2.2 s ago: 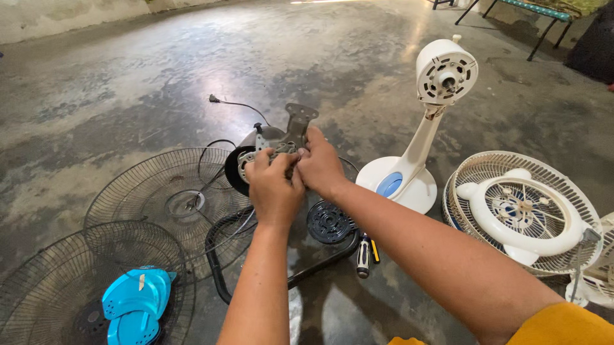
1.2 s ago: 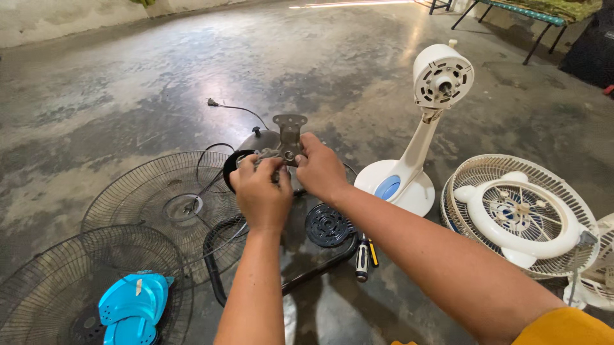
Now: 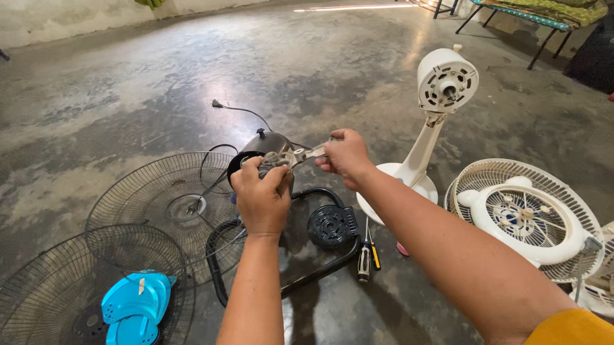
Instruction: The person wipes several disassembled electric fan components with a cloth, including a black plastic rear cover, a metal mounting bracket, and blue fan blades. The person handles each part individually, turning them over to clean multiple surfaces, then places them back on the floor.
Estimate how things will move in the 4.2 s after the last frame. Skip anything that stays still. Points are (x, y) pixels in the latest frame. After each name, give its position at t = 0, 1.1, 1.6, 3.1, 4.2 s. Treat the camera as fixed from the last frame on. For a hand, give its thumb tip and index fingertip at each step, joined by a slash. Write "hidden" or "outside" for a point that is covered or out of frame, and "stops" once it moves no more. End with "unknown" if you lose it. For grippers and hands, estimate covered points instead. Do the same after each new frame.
grey and navy cloth: (278, 163) (275, 214) (279, 213) (273, 173) (265, 185)
left hand: (289, 176)/(286, 168) (265, 174)/(262, 170) (272, 171)/(268, 168) (273, 167)/(270, 163) (250, 171)/(245, 165)
right hand: (326, 145)/(330, 132) (312, 156)/(317, 143) (303, 165)/(306, 168) (292, 163)/(294, 159) (307, 154)/(316, 158)

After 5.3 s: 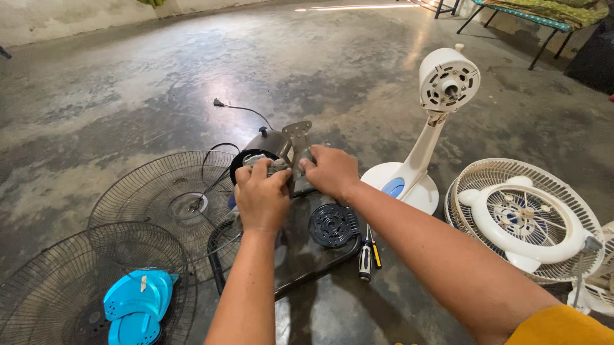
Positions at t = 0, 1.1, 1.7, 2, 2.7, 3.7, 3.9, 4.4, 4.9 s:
three-armed metal bracket: (300, 155) (302, 145) (294, 148) (292, 155) (296, 181) (305, 140) (301, 140) (293, 147) (300, 144)
grey and navy cloth: (278, 171) (281, 162) (278, 157) (271, 176) (280, 210) (259, 163) (273, 164) (271, 169) (266, 172)
left hand: (283, 183)/(288, 173) (291, 175)/(292, 166) (287, 168)/(287, 157) (273, 184)/(275, 172) (270, 170)/(271, 173) (270, 157)/(240, 150) (294, 167)/(260, 148) (281, 176)/(282, 161) (265, 174)/(255, 156)
right hand: (302, 162)/(313, 162) (300, 151)/(309, 156) (296, 161)/(304, 161) (295, 160)/(306, 161) (305, 179)/(300, 159) (299, 145)/(311, 149) (295, 145)/(304, 149) (287, 157)/(302, 161) (297, 151)/(307, 150)

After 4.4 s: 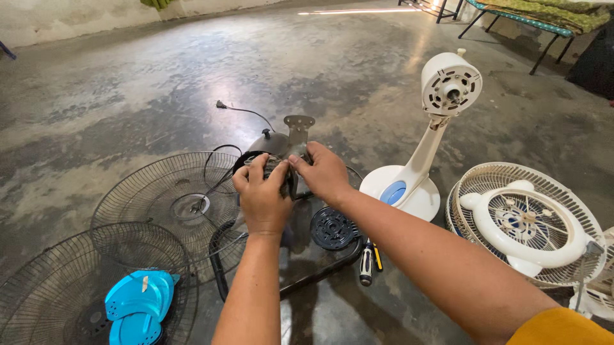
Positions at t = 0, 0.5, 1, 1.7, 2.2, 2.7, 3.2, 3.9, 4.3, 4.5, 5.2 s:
grey and navy cloth: (275, 170) (270, 173) (265, 167) (273, 172) (267, 160) (269, 163) (263, 180) (265, 169) (270, 206) (262, 185) (274, 169)
left hand: (285, 177)/(286, 162) (269, 174)/(259, 156) (272, 175)/(275, 168) (272, 177)/(277, 165) (276, 171)/(275, 151) (275, 183)/(281, 159) (250, 187)/(254, 169) (268, 180)/(274, 169) (247, 175)/(249, 160) (253, 174)/(250, 156) (281, 176)/(286, 169)
right hand: (291, 158)/(306, 162) (301, 152)/(311, 151) (292, 161)/(303, 159) (295, 155)/(302, 153) (286, 156)/(294, 152) (291, 153)/(301, 155) (296, 154)/(306, 154) (292, 155)/(302, 151) (288, 162)/(295, 158) (289, 156)/(298, 155) (294, 153)/(303, 154)

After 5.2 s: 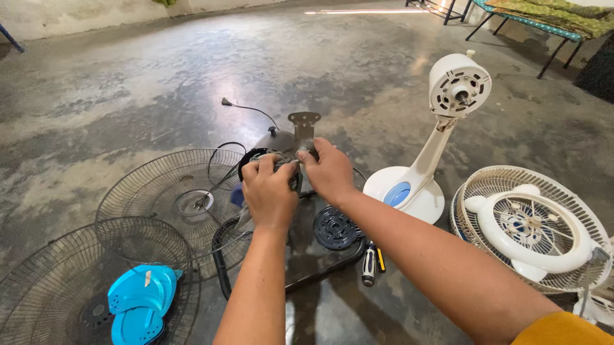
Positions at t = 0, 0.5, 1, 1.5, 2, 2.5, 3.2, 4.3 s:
three-armed metal bracket: (303, 145) (298, 144) (296, 155) (296, 163) (300, 177) (306, 142) (314, 150) (304, 145)
grey and navy cloth: (282, 167) (281, 158) (272, 173) (277, 230) (292, 210) (293, 201) (266, 164) (277, 157)
left hand: (289, 174)/(294, 167) (286, 171)/(291, 158) (274, 190)/(279, 175) (283, 187)/(273, 140) (276, 170)/(267, 164) (277, 163)/(272, 159) (270, 158)/(259, 144) (284, 177)/(288, 150)
right hand: (302, 151)/(312, 153) (300, 155)/(310, 152) (299, 162)/(308, 157) (324, 175)/(315, 165) (312, 167)/(300, 149) (306, 159)/(312, 136) (310, 154)/(323, 152) (301, 157)/(314, 156)

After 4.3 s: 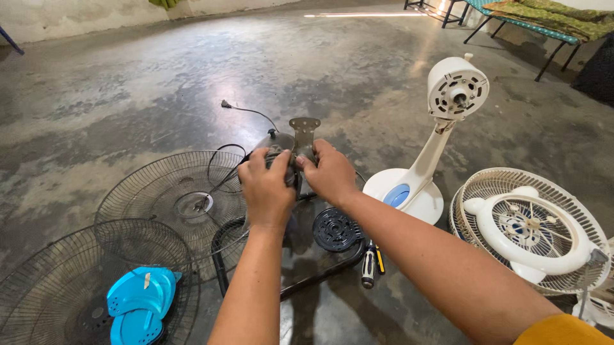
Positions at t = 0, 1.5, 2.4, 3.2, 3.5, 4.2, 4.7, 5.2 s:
three-armed metal bracket: (303, 148) (309, 149) (316, 139) (308, 145) (303, 151) (310, 146) (302, 156) (342, 168)
grey and navy cloth: (276, 159) (274, 163) (275, 175) (284, 165) (286, 176) (296, 174) (274, 181) (302, 182)
left hand: (284, 179)/(287, 153) (279, 180)/(284, 156) (268, 179)/(273, 160) (283, 170)/(278, 147) (281, 180)/(282, 160) (293, 171)/(297, 159) (267, 184)/(270, 168) (299, 187)/(301, 169)
right hand: (300, 159)/(313, 158) (305, 157)/(316, 155) (313, 147)/(322, 145) (302, 155)/(310, 151) (299, 161)/(308, 156) (304, 153)/(313, 151) (301, 161)/(310, 154) (344, 166)/(357, 160)

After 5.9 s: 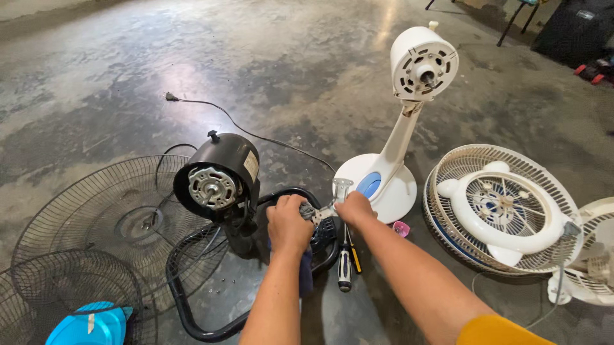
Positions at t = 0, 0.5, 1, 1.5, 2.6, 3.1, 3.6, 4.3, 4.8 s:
three-armed metal bracket: (332, 208) (331, 221) (325, 223) stops
grey and navy cloth: (307, 213) (310, 220) (311, 222) (306, 203) (31, 295) outside outside outside outside
blue fan blade with sticker: (88, 328) (88, 328) (88, 328) (88, 328) (88, 328) (88, 328) (108, 310) (113, 305) (91, 311)
left hand: (305, 219)/(304, 202) (308, 227)/(307, 211) (305, 228)/(309, 213) (304, 210)/(302, 194) (30, 299)/(18, 283) outside outside outside outside
right hand: (335, 205)/(347, 203) (335, 225)/(342, 213) (342, 225)/(341, 211) (323, 183)/(329, 170) (94, 286)/(86, 268) (116, 342)/(111, 336) (126, 334)/(143, 305) (133, 318)/(135, 321) outside/(96, 335)

